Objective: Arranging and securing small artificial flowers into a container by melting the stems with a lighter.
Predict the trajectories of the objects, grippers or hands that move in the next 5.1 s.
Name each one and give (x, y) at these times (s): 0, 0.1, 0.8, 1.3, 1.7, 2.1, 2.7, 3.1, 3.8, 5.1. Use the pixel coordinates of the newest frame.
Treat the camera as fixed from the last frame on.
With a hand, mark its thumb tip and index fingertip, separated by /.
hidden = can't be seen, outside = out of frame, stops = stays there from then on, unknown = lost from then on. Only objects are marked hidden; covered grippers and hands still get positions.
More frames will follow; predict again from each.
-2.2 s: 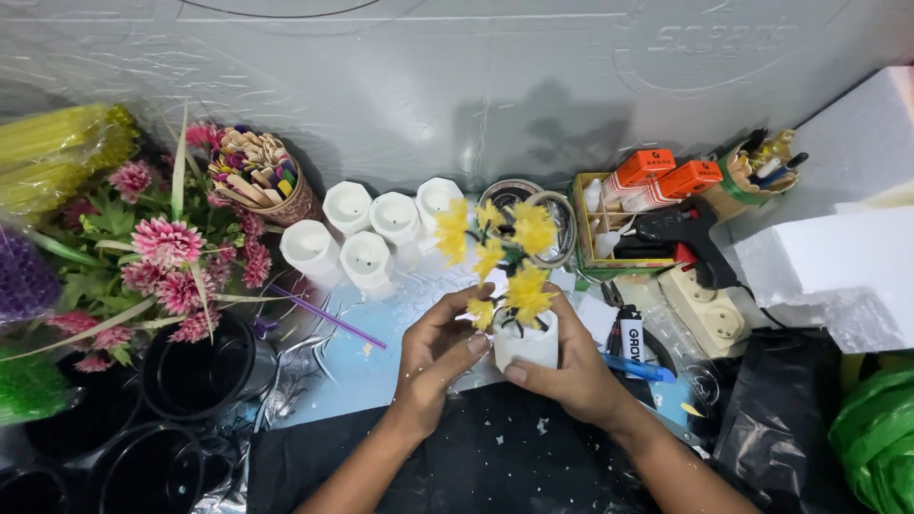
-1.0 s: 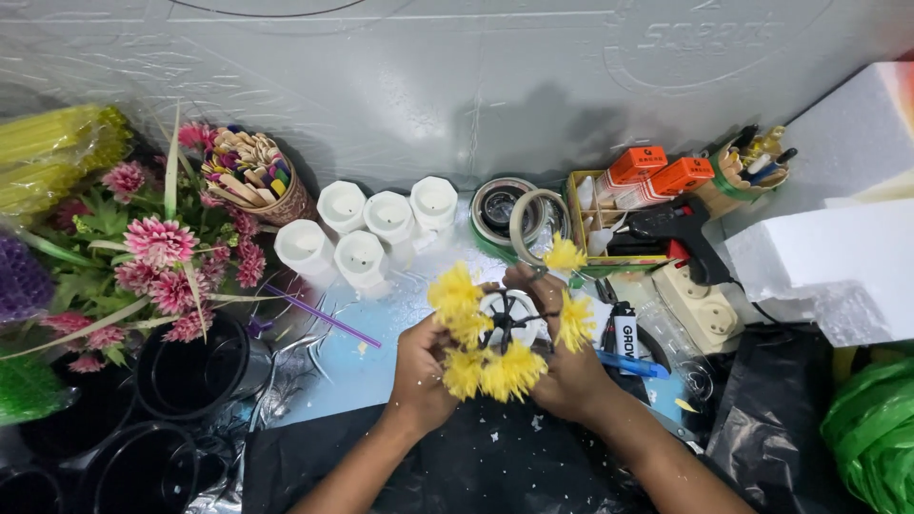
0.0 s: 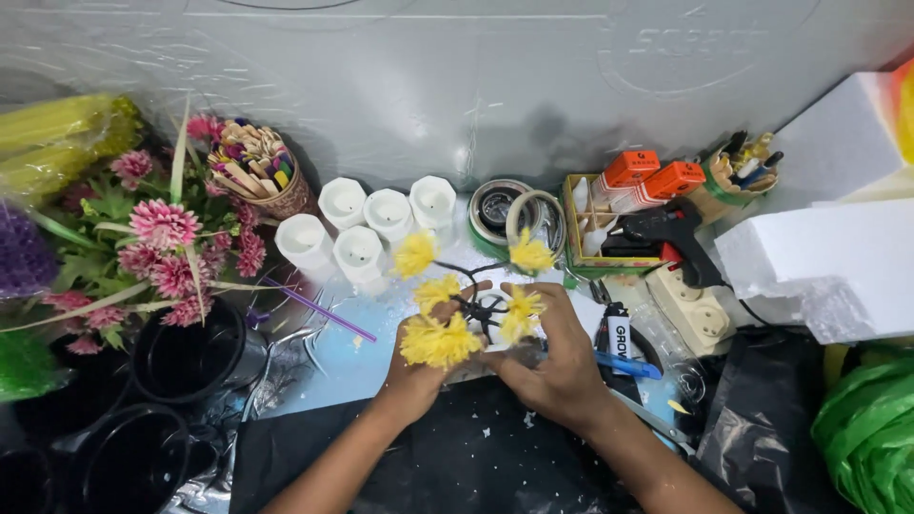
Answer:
yellow artificial flower tree in a small white pot: (480, 308) (480, 305) (495, 305) (498, 305) (498, 303) (498, 303) (503, 307) (509, 313) (498, 307) (484, 308)
left hand: (475, 345)/(469, 299) (479, 345)/(479, 299) (467, 326)/(480, 305) (469, 343)/(480, 305) (475, 340)/(484, 320) (476, 339)/(485, 324) (479, 343)/(487, 320) (486, 357)/(492, 318) (477, 332)/(483, 341) (485, 339)/(469, 343)
right hand: (483, 353)/(507, 289) (485, 351)/(509, 284) (496, 350)/(491, 278) (515, 328)/(515, 342) (509, 327)/(503, 332) (507, 327)/(497, 327) (517, 312)/(497, 308) (520, 319)/(511, 309) (522, 317)/(522, 308) (539, 330)/(512, 307)

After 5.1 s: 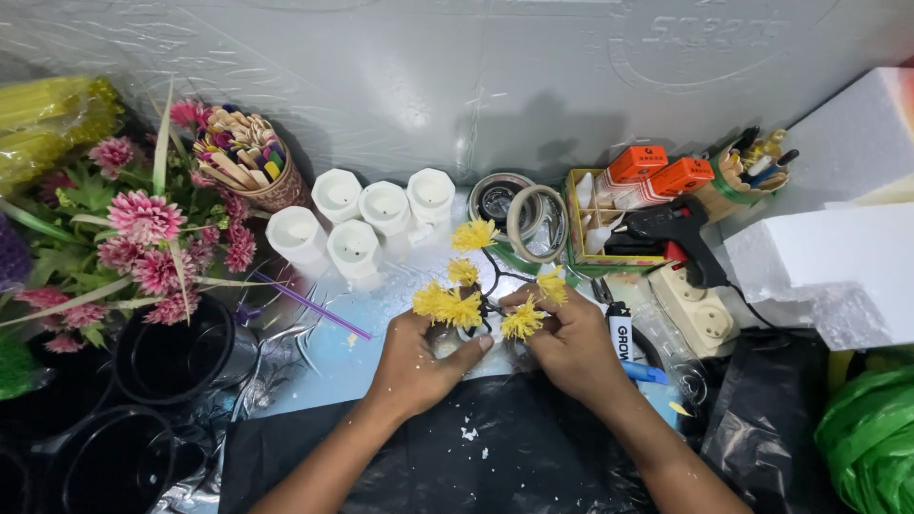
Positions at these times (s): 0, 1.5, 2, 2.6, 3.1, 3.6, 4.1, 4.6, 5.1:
yellow artificial flower tree in a small white pot: (484, 307) (481, 307) (482, 306) (482, 308) (483, 306) (486, 302) (514, 279) (504, 263) (482, 283)
left hand: (485, 340)/(468, 344) (476, 324)/(470, 316) (479, 326)/(471, 321) (475, 328)/(471, 327) (475, 328)/(471, 329) (461, 328)/(463, 324) (420, 307)/(426, 261) (428, 296)/(435, 265) (457, 304)/(466, 296)
right hand: (540, 330)/(513, 306) (515, 325)/(500, 300) (519, 317)/(505, 301) (515, 325)/(501, 306) (515, 327)/(500, 308) (476, 377)/(492, 283) (486, 339)/(495, 281) (501, 322)/(499, 262) (499, 339)/(481, 288)

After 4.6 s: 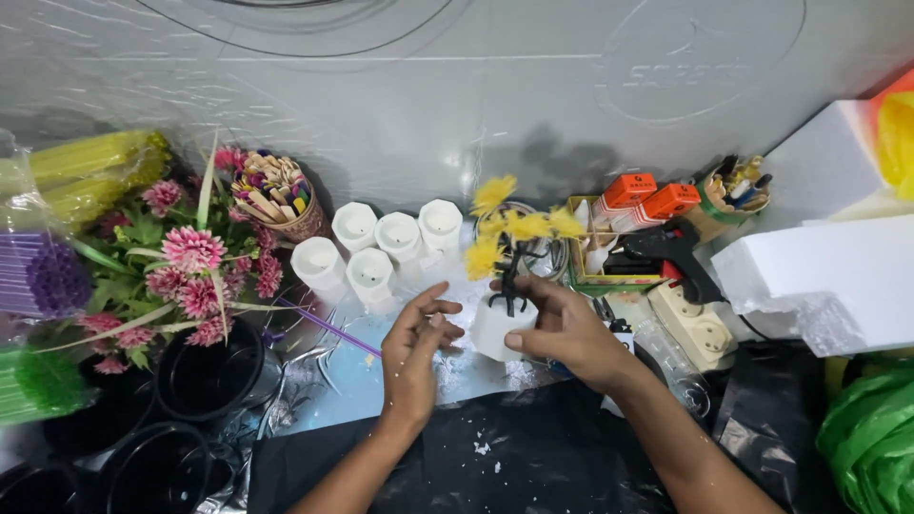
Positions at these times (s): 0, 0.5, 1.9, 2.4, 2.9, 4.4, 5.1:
yellow artificial flower tree in a small white pot: (508, 283) (489, 301) (503, 282) (508, 296) (507, 305) (471, 302) (470, 302)
left hand: (440, 314)/(446, 286) (466, 321)/(475, 313) (505, 351)/(467, 285) (515, 361)/(491, 307) (521, 366)/(503, 318) (480, 357)/(441, 274) (474, 328)/(465, 308)
right hand: (507, 336)/(504, 282) (506, 353)/(488, 306) (516, 336)/(515, 279) (515, 304)/(512, 286) (510, 312)/(516, 308) (506, 304)/(510, 292) (498, 299)/(503, 294)

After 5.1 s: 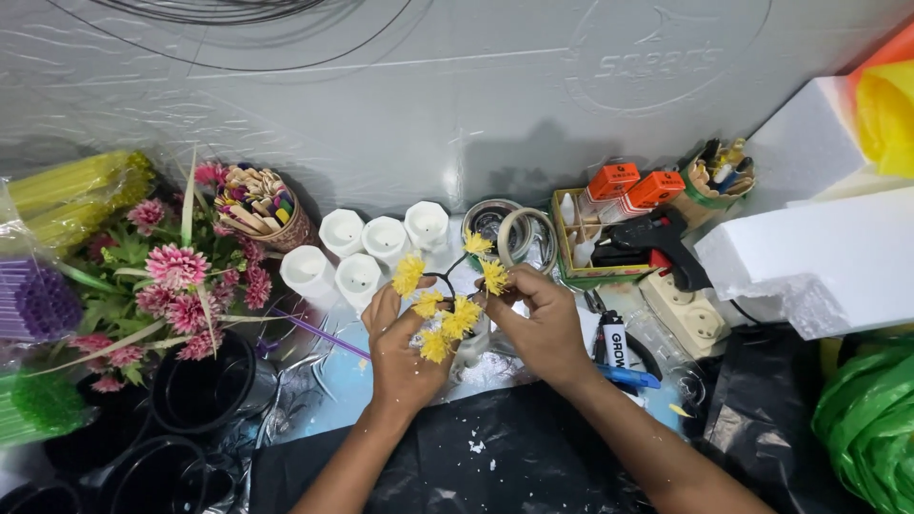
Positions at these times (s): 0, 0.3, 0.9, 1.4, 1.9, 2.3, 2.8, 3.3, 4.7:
yellow artificial flower tree in a small white pot: (454, 304) (454, 303) (453, 301) (453, 300) (454, 301) (454, 302) (455, 302) (455, 302) (473, 297)
left hand: (460, 329)/(449, 311) (460, 329)/(452, 311) (460, 318)/(452, 308) (454, 327)/(443, 310) (453, 321)/(443, 311) (459, 318)/(444, 313) (462, 319)/(448, 315) (460, 322)/(447, 315) (359, 313)/(395, 289)
right hand: (481, 300)/(487, 294) (481, 298)/(485, 294) (481, 299)/(484, 298) (482, 300)/(483, 298) (478, 302)/(481, 296) (475, 307)/(482, 303) (478, 310)/(483, 310) (480, 313)/(484, 310) (465, 353)/(481, 307)

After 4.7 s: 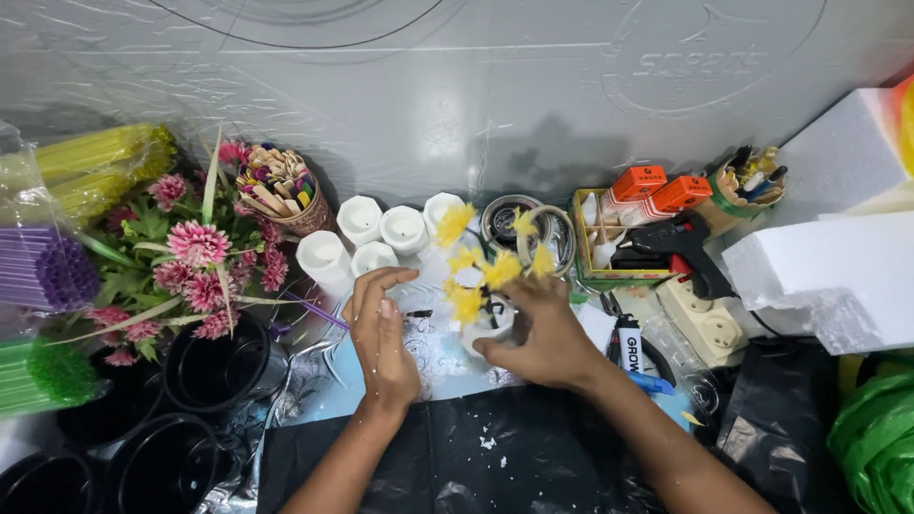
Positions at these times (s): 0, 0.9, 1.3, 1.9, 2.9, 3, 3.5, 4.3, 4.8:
yellow artificial flower tree in a small white pot: (491, 291) (534, 295) (534, 291) (492, 265) (512, 263) (512, 264) (513, 277) (481, 287) (494, 290)
left hand: (381, 301)/(417, 278) (411, 302)/(438, 275) (519, 361)/(487, 277) (505, 330)/(463, 292) (489, 319)/(474, 286) (487, 316)/(473, 288) (448, 303)/(456, 289) (463, 304)/(455, 302) (472, 311)/(468, 297)
right hand: (481, 347)/(498, 302) (537, 347)/(489, 289) (559, 338)/(557, 301) (506, 326)/(501, 275) (508, 304)/(496, 261) (508, 305)/(496, 255) (510, 328)/(516, 283) (483, 334)/(492, 277) (523, 330)/(519, 303)

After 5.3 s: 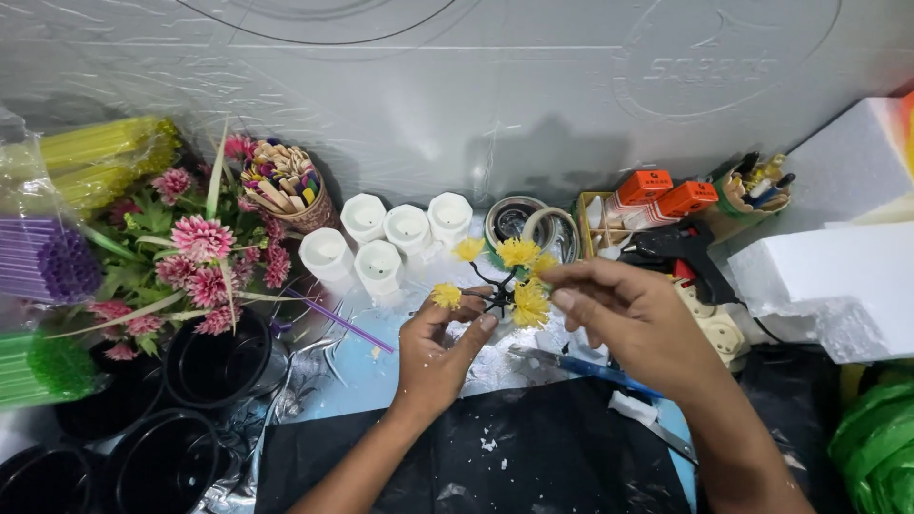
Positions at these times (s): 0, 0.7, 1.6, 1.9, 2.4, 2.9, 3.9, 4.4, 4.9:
left hand: (494, 318)/(487, 318) (502, 307)/(499, 300) (495, 298)/(498, 296) (490, 298)/(494, 298) (493, 297)/(498, 295) (464, 318)/(474, 292) (478, 334)/(491, 353) (508, 338)/(462, 292) (500, 326)/(481, 277)
right hand: (562, 301)/(543, 275) (518, 312)/(503, 295) (515, 314)/(502, 313) (510, 314)/(498, 311) (508, 325)/(492, 312) (580, 274)/(563, 275) (567, 285)/(554, 282) (562, 321)/(555, 310) (547, 322)/(547, 306)

